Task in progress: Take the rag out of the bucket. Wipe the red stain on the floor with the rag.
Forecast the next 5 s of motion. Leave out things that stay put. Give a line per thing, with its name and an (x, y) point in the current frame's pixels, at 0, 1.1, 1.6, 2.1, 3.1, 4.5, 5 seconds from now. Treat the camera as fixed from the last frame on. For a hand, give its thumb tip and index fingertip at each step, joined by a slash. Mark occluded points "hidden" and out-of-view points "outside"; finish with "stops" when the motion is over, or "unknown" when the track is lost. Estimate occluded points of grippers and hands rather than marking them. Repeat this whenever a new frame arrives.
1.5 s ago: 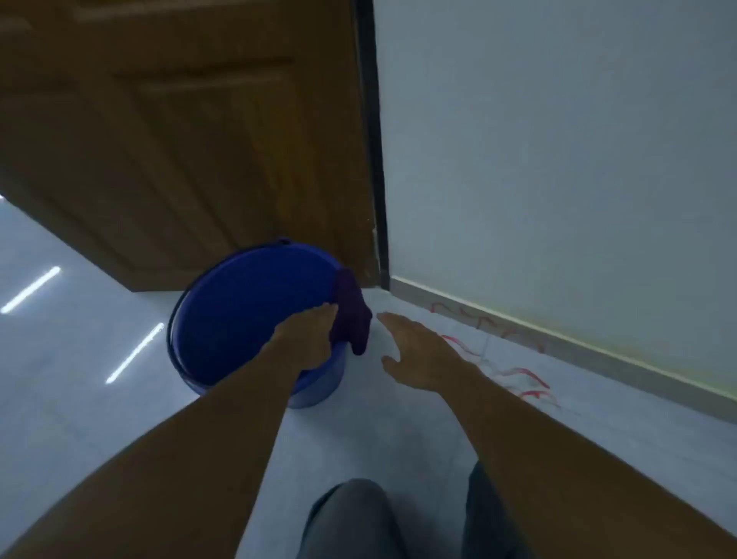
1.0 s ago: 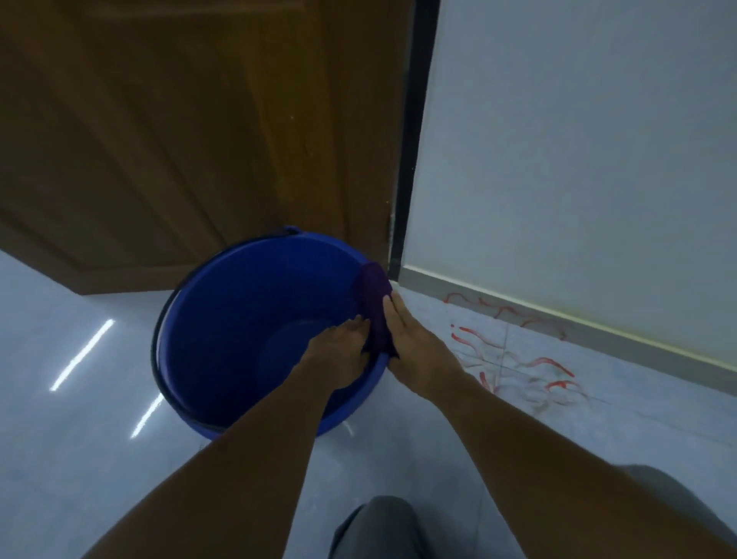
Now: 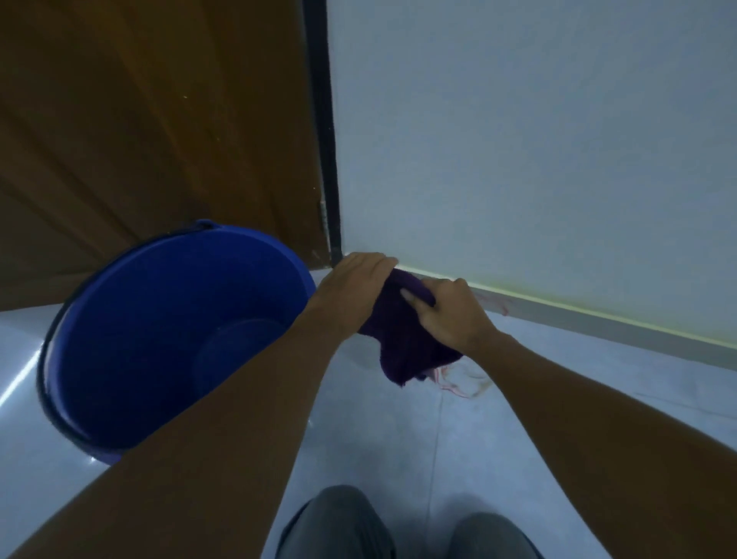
purple rag: (405, 328) (429, 335) (413, 343) (391, 351) (412, 373) (401, 370) (398, 363)
left hand: (380, 298)/(389, 269) (357, 370)/(345, 351) (354, 370)/(346, 352) (352, 373)/(344, 347) (351, 367)/(343, 345) stops
right hand: (408, 290)/(412, 305) (411, 336)/(422, 332) (393, 358)/(391, 337) (371, 365)/(373, 340) (395, 381)/(399, 355) (382, 381)/(381, 354) (379, 369)/(379, 344)

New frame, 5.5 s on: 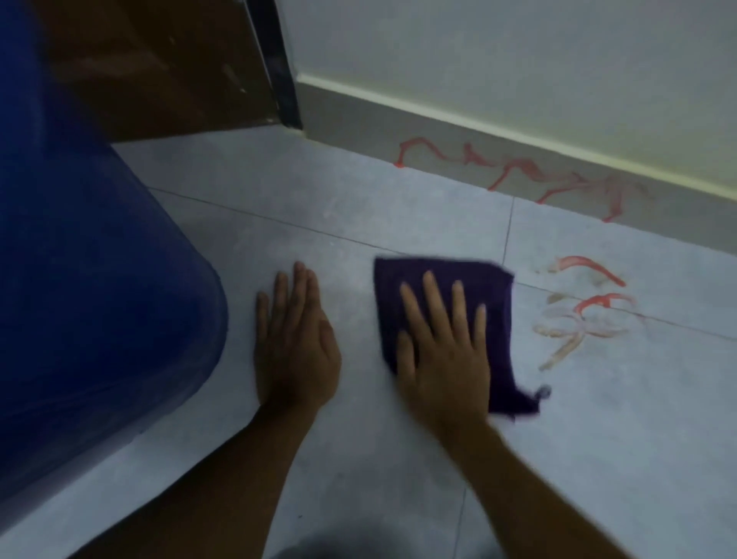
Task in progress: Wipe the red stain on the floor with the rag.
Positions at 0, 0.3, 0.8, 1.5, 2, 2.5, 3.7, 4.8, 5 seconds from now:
purple rag: (447, 330) (460, 290) (508, 347) (564, 291) (575, 302) (644, 363) (548, 310) (451, 288) (480, 350)
left hand: (318, 315)/(305, 272) (318, 315)/(305, 272) (407, 319)/(407, 306) (425, 320)/(410, 276) (419, 319)/(404, 275) (441, 324)/(431, 280) (437, 321)/(427, 277) (354, 322)/(343, 278) (354, 320)/(342, 278)
right hand: (408, 338)/(415, 291) (418, 289)/(431, 246) (468, 346)/(477, 300) (532, 296)/(543, 254) (541, 302)/(558, 261) (603, 347)/(627, 314) (512, 303)/(531, 262) (407, 295)/(422, 249) (446, 369)/(451, 316)

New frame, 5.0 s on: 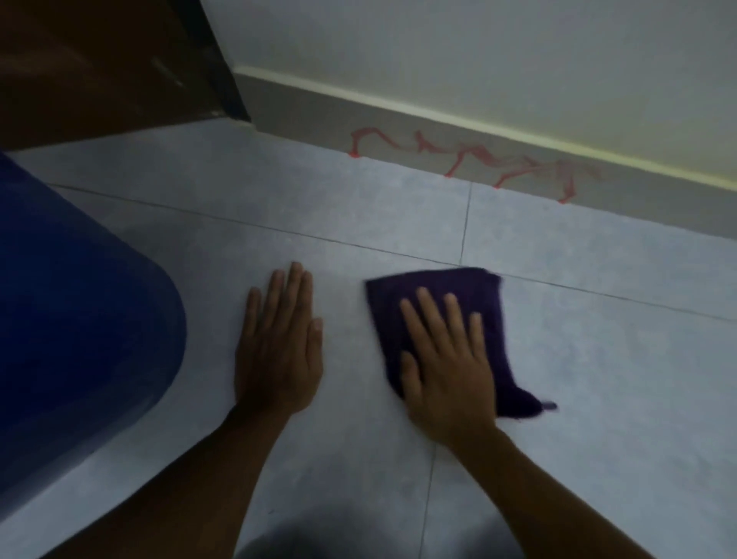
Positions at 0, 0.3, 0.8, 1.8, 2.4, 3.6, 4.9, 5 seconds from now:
purple rag: (441, 339) (522, 292) (636, 285) (584, 261) (582, 258) (520, 246) (597, 286) (611, 262)
left hand: (315, 318)/(302, 275) (322, 319)/(307, 277) (431, 310)/(406, 270) (382, 306)/(370, 264) (382, 303)/(374, 262) (382, 303)/(374, 263) (378, 302)/(351, 259) (378, 301)/(352, 259)
right hand: (409, 359)/(413, 307) (474, 283)/(504, 246) (605, 288)/(617, 246) (542, 244)/(563, 214) (536, 255)/(551, 212) (475, 242)/(488, 205) (618, 269)/(628, 245) (650, 255)/(658, 239)

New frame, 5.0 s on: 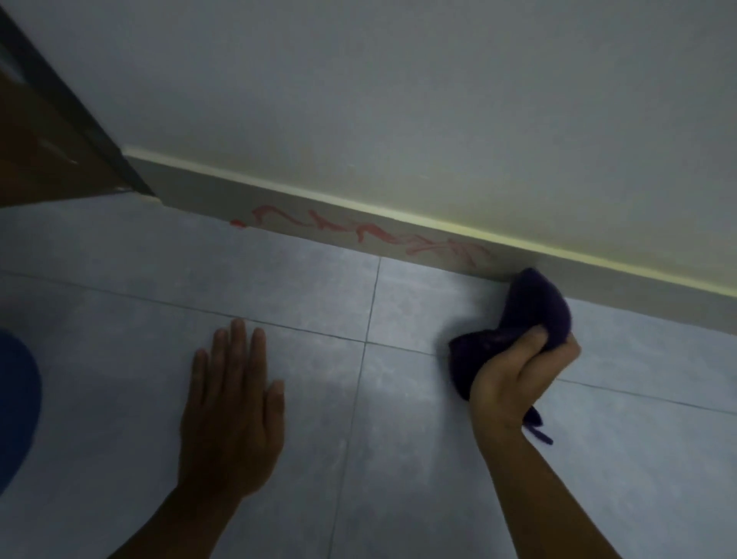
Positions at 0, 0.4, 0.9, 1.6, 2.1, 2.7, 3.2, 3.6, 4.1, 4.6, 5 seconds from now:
purple rag: (510, 340) (459, 275) (446, 272) (420, 281) (505, 321) (266, 235) (356, 278) (240, 246) (347, 286) (281, 247) (250, 237)
left hand: (273, 382)/(249, 335) (271, 384)/(251, 335) (274, 382)/(254, 335) (273, 383)/(251, 334) (274, 382)/(252, 334) (272, 376)/(256, 334) (276, 380)/(254, 334) (279, 379)/(257, 337) (270, 385)/(241, 329) (227, 377)/(200, 330) (226, 375)/(201, 332)
right hand: (542, 334)/(551, 317) (433, 280)/(462, 248) (431, 304)/(416, 257) (400, 304)/(382, 258) (465, 322)/(468, 284) (242, 266)/(221, 220) (326, 310)/(313, 262) (195, 278)/(192, 232) (319, 303)/(309, 272) (259, 251)/(256, 228) (214, 263)/(205, 217)

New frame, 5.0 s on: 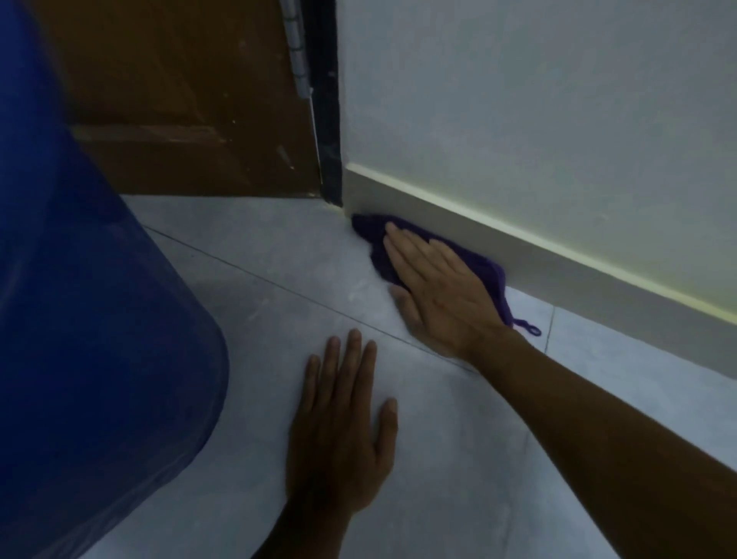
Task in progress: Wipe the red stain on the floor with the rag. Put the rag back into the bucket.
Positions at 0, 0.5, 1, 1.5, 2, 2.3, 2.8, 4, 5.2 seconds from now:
purple rag: (435, 263) (419, 264) (536, 338) (432, 244) (469, 275) (419, 254) (605, 402) outside hidden
left hand: (390, 398)/(365, 346) (391, 398)/(366, 346) (391, 400)/(367, 345) (389, 400)/(367, 345) (389, 399)/(366, 345) (391, 395)/(368, 344) (390, 401)/(368, 345) (391, 398)/(368, 343) outside
right hand: (396, 282)/(393, 235) (382, 276)/(374, 231) (494, 316)/(510, 290) (401, 271)/(377, 232) (402, 289)/(407, 248) (368, 275)/(367, 232) (539, 360)/(537, 331) (707, 441)/(712, 408) unknown

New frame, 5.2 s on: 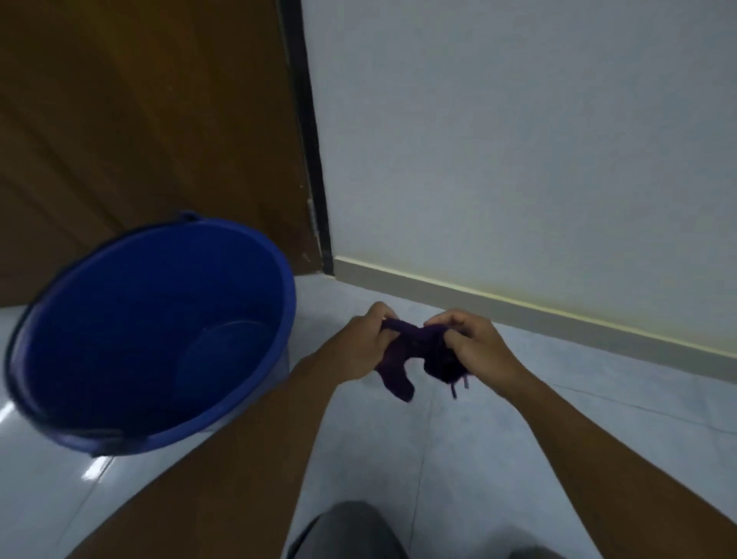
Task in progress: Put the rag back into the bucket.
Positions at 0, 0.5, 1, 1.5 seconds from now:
purple rag: (420, 354) (348, 322) (254, 226) (273, 295)
left hand: (393, 328)/(396, 327) (329, 272)/(327, 288) (229, 253)/(247, 243) (258, 308)/(262, 288)
right hand: (448, 337)/(427, 328) (396, 286)/(374, 284) (315, 257)/(284, 237) (319, 324)/(287, 294)

